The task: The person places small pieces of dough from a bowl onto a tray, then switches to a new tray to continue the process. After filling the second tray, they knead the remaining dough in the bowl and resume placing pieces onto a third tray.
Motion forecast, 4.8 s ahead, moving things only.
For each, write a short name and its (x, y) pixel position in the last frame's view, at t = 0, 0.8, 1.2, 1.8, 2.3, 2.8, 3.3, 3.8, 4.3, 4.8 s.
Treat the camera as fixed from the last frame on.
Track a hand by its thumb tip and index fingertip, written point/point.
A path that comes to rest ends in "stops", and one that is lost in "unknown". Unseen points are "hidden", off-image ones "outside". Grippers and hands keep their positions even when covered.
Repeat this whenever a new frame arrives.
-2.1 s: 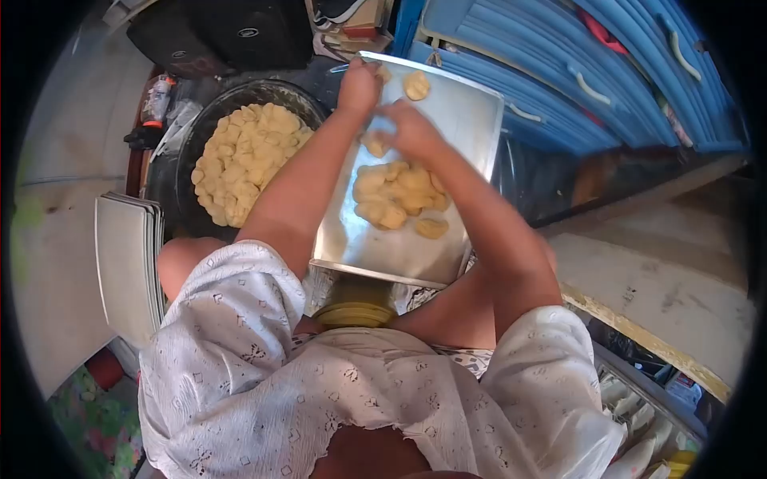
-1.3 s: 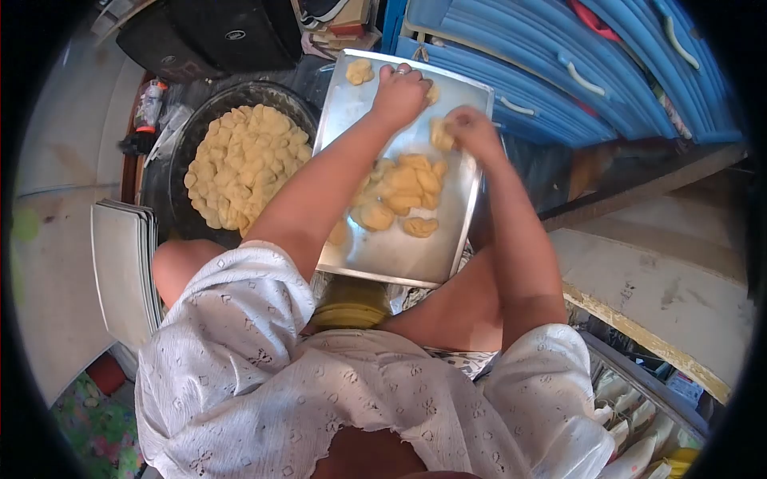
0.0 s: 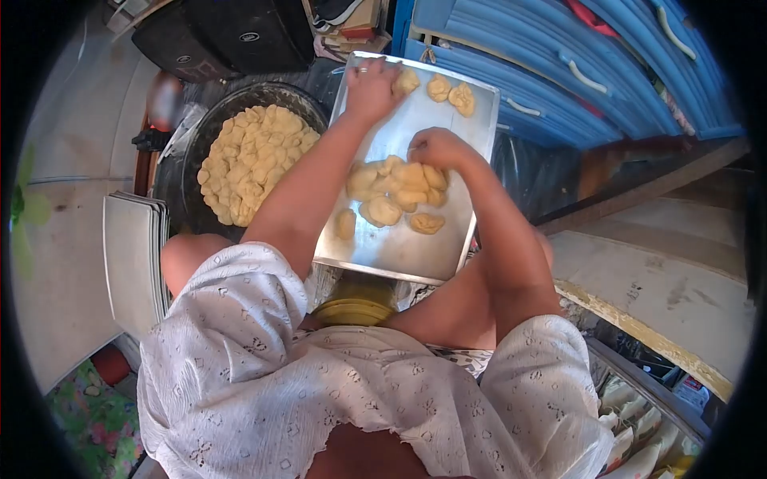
dough piece: hidden (359, 152) (358, 132) (358, 105) (358, 105) (358, 105) (370, 108) stops
dough piece: (415, 156) (399, 116) stops
dough piece: hidden hidden hidden (429, 141) (455, 131) stops
dough piece: hidden hidden hidden hidden hidden hidden hidden (367, 160) (360, 141) (360, 141)
dough piece: hidden hidden hidden hidden hidden (417, 151) (394, 148) (397, 150) hidden hidden
left hand: (396, 86)/(398, 66) (354, 159)/(360, 140) (375, 115)/(371, 95) (422, 121)/(426, 103) (420, 146)/(419, 128) (376, 158)/(371, 155) (372, 122)/(367, 104) (364, 168)/(358, 158) (398, 158)/(403, 146) (424, 165)/(429, 160)
right hand: (409, 158)/(413, 153) (396, 151)/(403, 134) (428, 116)/(430, 111) (431, 142)/(435, 135) (449, 134)/(466, 128) (411, 160)/(418, 153) (388, 158)/(396, 141) (429, 187)/(428, 175) (423, 162)/(431, 146) (426, 200)/(425, 186)

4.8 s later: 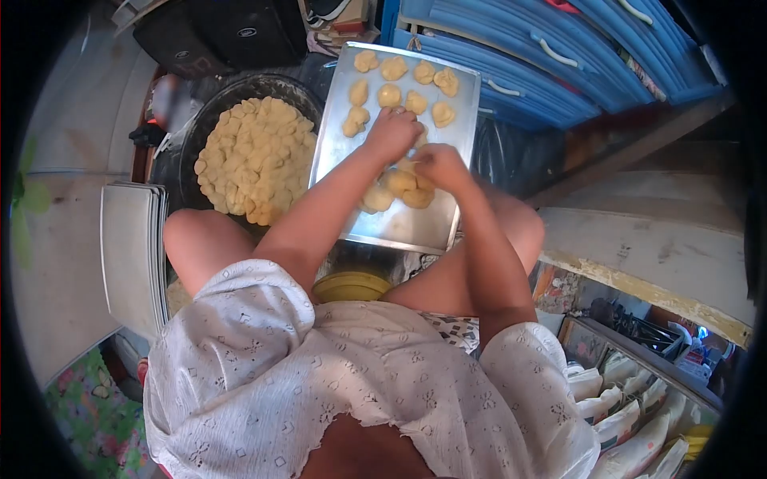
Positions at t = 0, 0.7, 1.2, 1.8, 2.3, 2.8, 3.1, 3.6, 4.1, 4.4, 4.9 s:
dough piece: hidden hidden hidden hidden hidden hidden hidden hidden hidden (357, 174) (350, 154)
dough piece: hidden hidden hidden hidden hidden hidden hidden hidden hidden (417, 151) (379, 164)
left hand: (413, 139)/(418, 134) (418, 139)/(421, 133) (442, 81)/(449, 75) (423, 137)/(426, 128) (396, 136)/(401, 125) (414, 145)/(415, 130) (392, 137)/(395, 130) (411, 144)/(414, 132) (372, 170)/(376, 162) (351, 179)/(352, 171) (343, 166)/(346, 154)
right hand: (416, 169)/(415, 158) (438, 139)/(444, 126) (443, 114)/(450, 104) (432, 117)/(449, 105) (449, 111)/(452, 99) (441, 111)/(444, 101) (442, 111)/(441, 104) (432, 142)/(439, 128) (417, 184)/(417, 169) (416, 156)/(421, 145) (385, 193)/(392, 177)

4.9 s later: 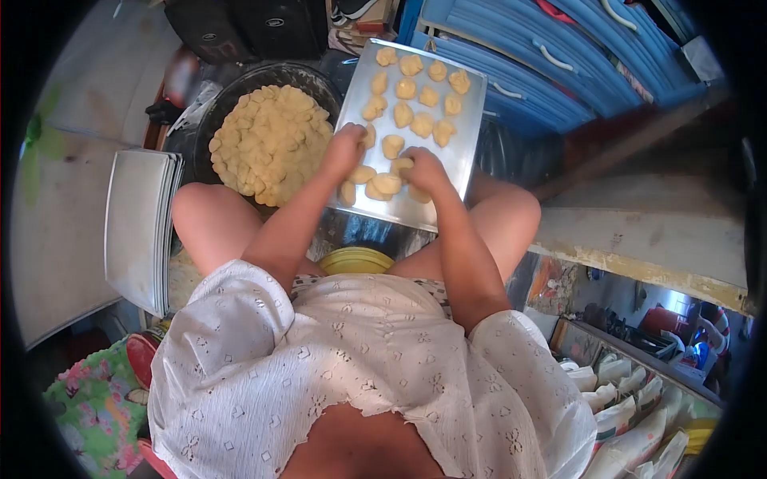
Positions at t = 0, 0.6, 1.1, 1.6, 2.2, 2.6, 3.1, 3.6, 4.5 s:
dough piece: (401, 165) (416, 151) stops
dough piece: hidden (400, 172) (405, 174) (435, 165) (440, 162) stops
left hand: (360, 146)/(364, 135) (399, 140)/(405, 125) (393, 129)/(398, 115) (409, 162)/(417, 143) (395, 159)/(400, 137) (360, 178)/(355, 163) (377, 201)/(378, 184) (401, 184)/(399, 164) (359, 170)/(359, 157)
right hand: (397, 173)/(404, 160) (411, 151)/(421, 140) (409, 173)/(410, 161) (439, 162)/(445, 157) (416, 196)/(419, 182) (400, 180)/(406, 164) (426, 165)/(434, 157) (432, 184)/(441, 176) (379, 190)/(374, 176)

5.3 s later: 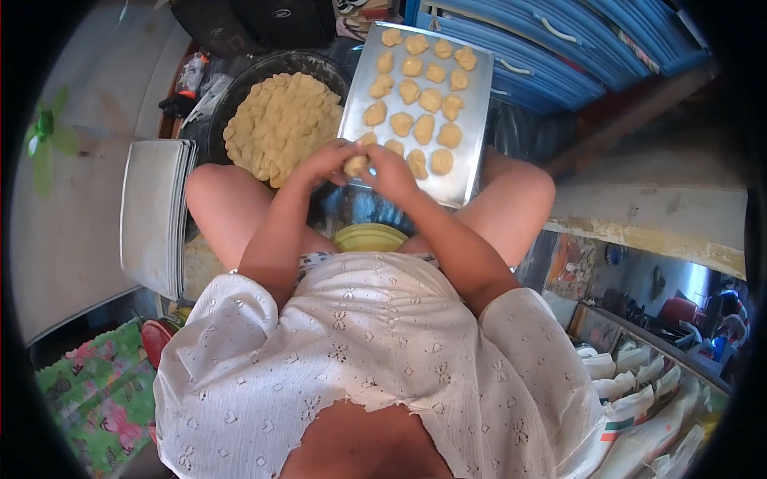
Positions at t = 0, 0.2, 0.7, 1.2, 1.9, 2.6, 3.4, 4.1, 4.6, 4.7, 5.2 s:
left hand: (357, 149)/(351, 155) (337, 130)/(337, 130) (419, 178)/(423, 166) (401, 167)/(410, 151) (371, 120)/(376, 103) (355, 108)/(359, 97) (259, 113)/(255, 107) (171, 262)/(160, 277) (172, 252)/(166, 248) (159, 249)/(145, 243) (171, 271)/(169, 282)
right hand: (359, 174)/(362, 156) (403, 137)/(409, 124) (437, 174)/(443, 163) (443, 142)/(451, 123) (451, 85)/(450, 70) (380, 101)/(392, 77) (288, 148)/(282, 120) (163, 221)/(173, 220) (175, 226)/(185, 224) (172, 226)/(185, 225) (163, 224)/(181, 211)

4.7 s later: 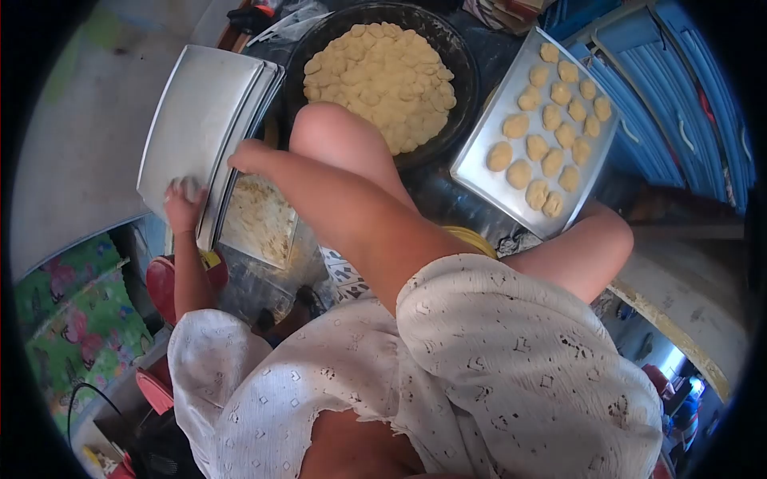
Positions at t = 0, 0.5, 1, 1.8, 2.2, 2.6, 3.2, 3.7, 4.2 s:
metal baking tray: (198, 132) (203, 136) (196, 125) (189, 119) (228, 96) (517, 113) (544, 136) (547, 136) (539, 131)
left hand: (197, 187)/(180, 176) (204, 213)/(197, 223) (230, 200)/(207, 186) (196, 213)/(191, 188) (135, 216)/(118, 218) (440, 95)/(433, 85) (492, 120)/(490, 99) (483, 123)/(489, 101) (476, 103)/(475, 86)
right hand: (227, 165)/(243, 167) (211, 159)/(238, 146) (208, 152)/(236, 140) (190, 156)/(193, 151) (283, 93)/(264, 87) (580, 170)/(581, 161) (589, 190)/(596, 183) (596, 176)/(619, 172) (543, 109)/(575, 103)

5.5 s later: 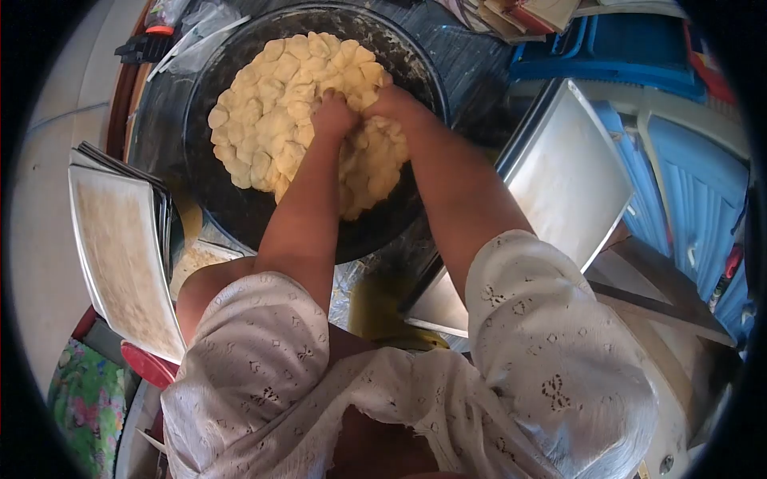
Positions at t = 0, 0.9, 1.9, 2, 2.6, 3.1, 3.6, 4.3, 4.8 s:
clump of dough pieces: (363, 114) (363, 141) (453, 167) (572, 294) (548, 301) (572, 321) stops
dough piece: hidden hidden hidden hidden (538, 219) (581, 119) (577, 123) (572, 127) (572, 127)
dough piece: hidden hidden hidden hidden (551, 269) (636, 203) (600, 174) stops
dough piece: hidden hidden hidden hidden hidden hidden (556, 236) (603, 198) (615, 204)
left hand: (352, 112)/(339, 91) (365, 161)/(360, 120) (429, 133)/(437, 92) (535, 220)/(564, 174) (544, 246)/(545, 198) (591, 142)/(579, 121) (568, 133)/(583, 122) (596, 182)/(608, 171) (595, 189)/(600, 180)
right hand: (359, 117)/(376, 88) (377, 167)/(376, 119) (441, 152)/(471, 100) (544, 231)/(582, 176) (546, 279)/(581, 260) (632, 219)/(649, 202) (553, 248)/(559, 208) (602, 203)/(617, 187) (615, 203)/(621, 198)

